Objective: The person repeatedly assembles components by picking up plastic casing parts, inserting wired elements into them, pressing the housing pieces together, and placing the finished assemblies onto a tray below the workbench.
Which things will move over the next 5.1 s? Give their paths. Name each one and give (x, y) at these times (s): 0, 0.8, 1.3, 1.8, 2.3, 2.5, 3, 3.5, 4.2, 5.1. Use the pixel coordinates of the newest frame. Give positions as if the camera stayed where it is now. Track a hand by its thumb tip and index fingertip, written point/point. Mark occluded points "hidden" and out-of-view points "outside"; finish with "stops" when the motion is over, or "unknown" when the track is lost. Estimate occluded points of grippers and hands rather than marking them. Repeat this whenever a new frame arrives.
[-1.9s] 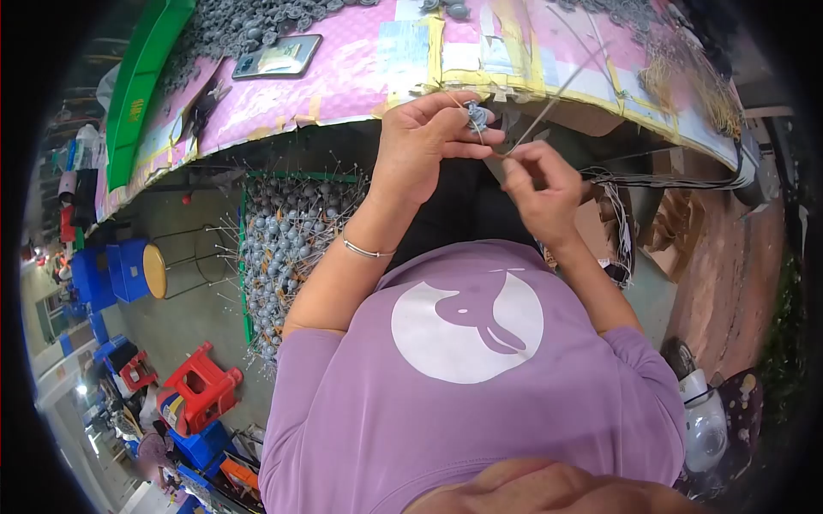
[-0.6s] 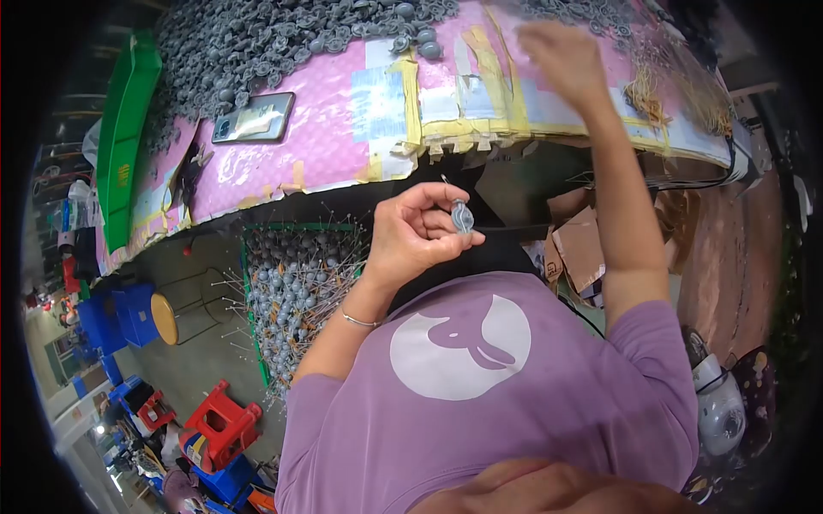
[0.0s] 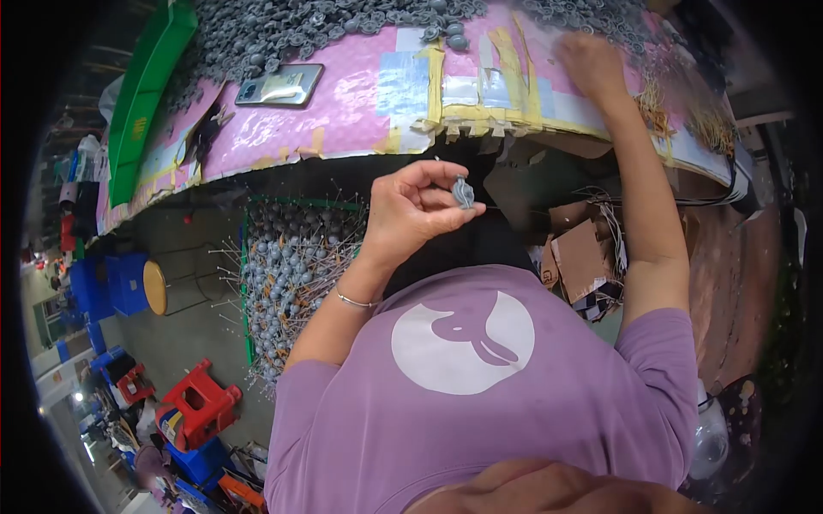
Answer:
gray plastic casing half: (463, 193) (452, 191) (480, 175) (475, 154) (460, 220) (430, 247) (303, 289) hidden hidden hidden
thin wire with yellow end: (438, 161) hidden hidden hidden (493, 207) (423, 228) (302, 271) hidden hidden hidden
gray domed casing cap: hidden (462, 186) (480, 168) (478, 149) (464, 215) (430, 243) (301, 287) hidden hidden hidden
gray plastic casing half: hidden hidden hidden hidden hidden hidden hidden hidden (397, 31) (453, 135)
thin wire with yellow end: hidden hidden hidden hidden hidden hidden hidden hidden (583, 104) (469, 103)
left hand: (467, 211)/(463, 173) (456, 204)/(447, 172) (474, 189)/(472, 146) (472, 170)/(461, 145) (454, 237)/(447, 221) (422, 265)/(406, 251) (305, 301)/(297, 291) (326, 161)/(311, 138) (391, 33)/(390, 27) (451, 148)/(449, 118)
right hand: (559, 46)/(566, 45) (470, 194)/(466, 181) (496, 163)/(475, 149) (493, 141)/(485, 128) (479, 217)/(464, 197) (445, 241)/(435, 227) (375, 277)/(344, 248) (607, 130)/(612, 114) (617, 147)/(624, 137) (484, 141)/(482, 137)

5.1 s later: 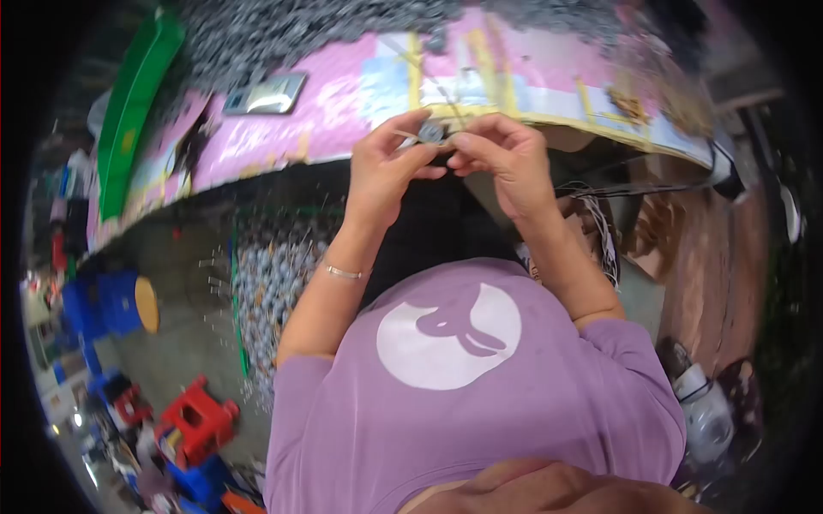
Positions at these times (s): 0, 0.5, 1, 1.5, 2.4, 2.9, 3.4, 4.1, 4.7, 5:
gray plastic casing half: (432, 132) (437, 141) (477, 184) (473, 170) (444, 192) (424, 153) (430, 167) (465, 134) (464, 189) (431, 197)
thin wire with yellow end: (446, 100) (473, 118) (520, 232) (507, 212) (495, 203) (457, 155) (459, 135) (461, 108) (499, 174) (455, 175)
gray domed casing cap: hidden hidden hidden hidden hidden (444, 117) (436, 162) (464, 128) (469, 187) (435, 194)
left hand: (431, 145)/(428, 116) (436, 140)/(437, 123) (470, 165)/(481, 156) (471, 171)/(473, 151) (448, 208)/(444, 175) (431, 168)/(417, 134) (438, 179)/(428, 149) (475, 165)/(453, 117) (461, 197)/(455, 183) (426, 206)/(422, 190)
right hand: (462, 135)/(460, 132) (478, 161)/(479, 158) (474, 155)/(453, 146) (474, 142)/(460, 141) (511, 31)/(510, 30) (457, 129)/(449, 111) (445, 169)/(439, 157) (476, 123)/(452, 117) (482, 195)/(468, 176) (451, 180)/(436, 174)

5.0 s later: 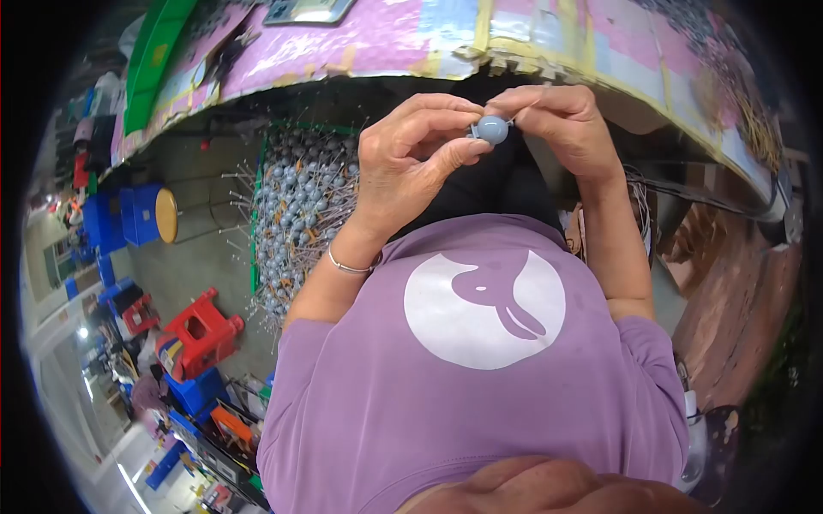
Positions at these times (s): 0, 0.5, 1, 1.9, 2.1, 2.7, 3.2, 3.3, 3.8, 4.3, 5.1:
gray plastic casing half: hidden hidden hidden (481, 13) (497, 48) (531, 83) (549, 125) (554, 139) (557, 118) (539, 133) (525, 113)
thin wire with yellow end: hidden hidden hidden hidden (573, 22) (537, 45) (601, 189) (604, 192) (588, 180) (585, 181) (573, 159)
left hand: (479, 140)/(479, 120) (270, 214)/(241, 201) outside (485, 5)/outside (502, 50)/(502, 33) (530, 87)/(531, 65) (541, 109)/(553, 104) (550, 120)/(560, 113) (556, 130)/(560, 103) (538, 152)/(544, 113) (526, 131)/(524, 95)
right hand: (514, 118)/(498, 107) (486, 125)/(469, 109) (517, 123)/(505, 110) (583, 31)/(583, 21) (579, 52)/(577, 44) (557, 101)/(559, 92) (568, 94)/(550, 78) (565, 102)/(543, 88) (559, 88)/(543, 87) outside (627, 21)/(630, 15)

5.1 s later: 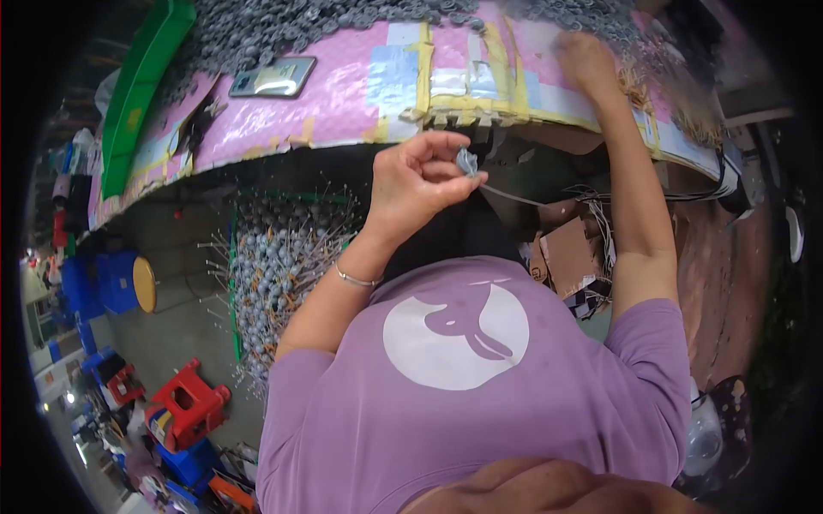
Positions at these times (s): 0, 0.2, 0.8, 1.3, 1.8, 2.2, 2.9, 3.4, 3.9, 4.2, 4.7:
gray plastic casing half: (467, 163) (449, 159) (455, 168) (486, 151) (480, 145) (469, 203) hidden hidden hidden hidden hidden
thin wire with yellow end: (514, 197) (490, 177) (431, 139) (487, 119) (513, 123) (507, 188) hidden hidden hidden hidden hidden
gray domed casing cap: hidden (483, 107) (460, 164) (486, 145) (484, 140) (473, 200) hidden hidden hidden hidden hidden
thin wire with yellow end: hidden hidden hidden hidden hidden hidden hidden hidden (581, 52) (585, 56) (479, 64)
left hand: (469, 180)/(464, 147) (454, 174)/(445, 139) (454, 181)/(453, 146) (482, 170)/(477, 114) (474, 156)/(467, 137) (465, 215)/(460, 193) (263, 290)/(233, 280) (383, 80)/(381, 53) (430, 17)/(439, 11) (437, 28)/(441, 16) (461, 128)/(455, 106)
right hand: (554, 50)/(557, 44) (497, 122)/(494, 105) (468, 172)/(463, 155) (501, 140)/(475, 122) (493, 145)/(487, 122) (487, 210)/(477, 184) (471, 172)/(453, 149) (597, 86)/(599, 82) (580, 74)/(585, 72) (563, 84)/(564, 82) (469, 90)/(469, 80)

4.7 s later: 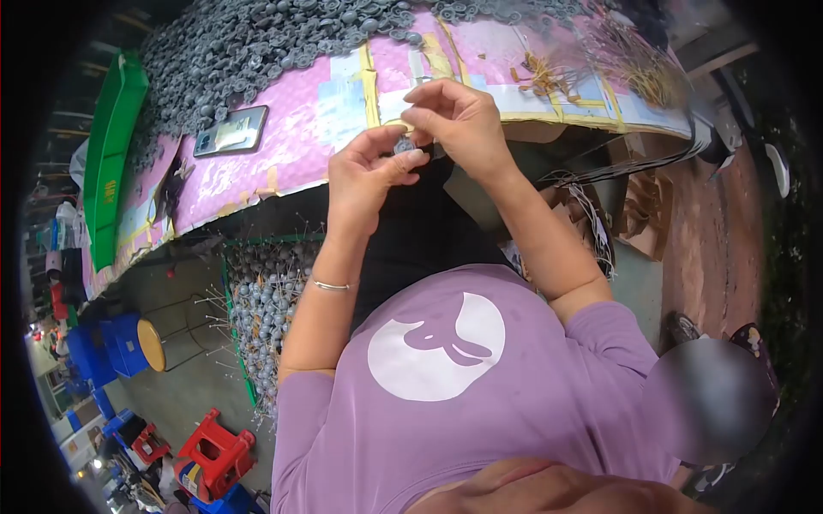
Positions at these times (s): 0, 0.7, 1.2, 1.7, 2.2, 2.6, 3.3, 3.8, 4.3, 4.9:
gray plastic casing half: (405, 148) (414, 160) (445, 195) (438, 188) (423, 177) (424, 199) (399, 188) (403, 193) (427, 181) (424, 168)
thin wire with yellow end: (418, 84) (438, 127) (504, 232) (477, 231) (479, 203) (401, 168) (446, 203) (428, 176) (411, 151) (441, 140)
gray domed casing cap: hidden hidden hidden hidden hidden hidden (424, 101) (408, 188) (425, 175) (427, 163)
left hand: (413, 152)/(404, 131) (412, 167)/(411, 143) (434, 187)/(446, 174) (429, 178)/(435, 169) (430, 192)/(423, 157) (429, 214)/(423, 181) (406, 204)/(390, 170) (409, 205)/(394, 174) (426, 194)/(414, 157) (430, 180)/(415, 169)
right hand: (413, 113)/(412, 102) (436, 175)/(439, 166) (450, 157)/(432, 153) (444, 147)/(429, 147) (438, 93)/(433, 82) (478, 18)/(483, 16) (438, 109)/(433, 89) (420, 191)/(412, 181) (434, 166)/(413, 159) (442, 154)/(428, 145)

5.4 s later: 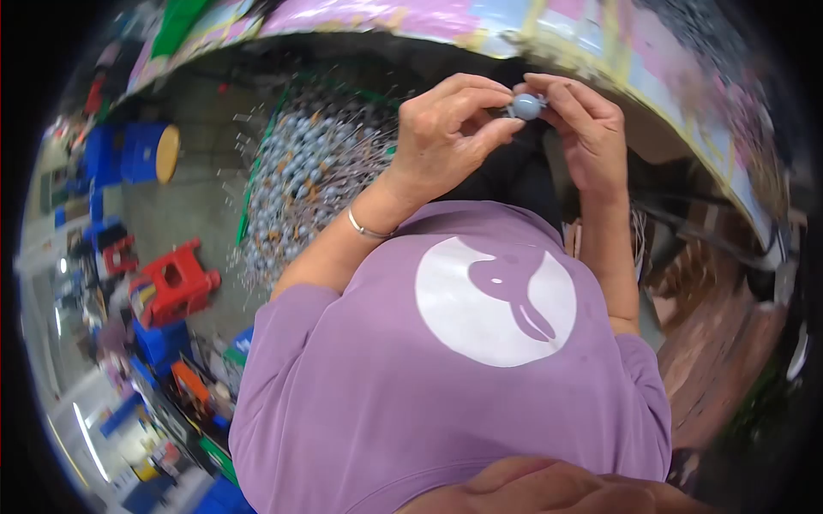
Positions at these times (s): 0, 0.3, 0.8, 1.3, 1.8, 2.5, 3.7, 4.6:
gray plastic casing half: hidden hidden hidden hidden (563, 46) (589, 83) (569, 78) (573, 109)
thin wire with yellow end: hidden hidden hidden hidden hidden hidden (593, 55) (585, 167)
left hand: (507, 119)/(503, 103) (307, 170)/(287, 157) (448, 14)/outside outside (569, 51)/(571, 35) (594, 87)/(594, 72) (564, 72)/(570, 60) (571, 91)/(578, 92)
right hand: (557, 86)/(533, 77) (596, 95)/(600, 75) (676, 86)/(686, 89) (693, 111)/(692, 110) (696, 90)/(697, 92) (763, 114)/(760, 113) (581, 99)/(583, 100) (598, 76)/(582, 71)

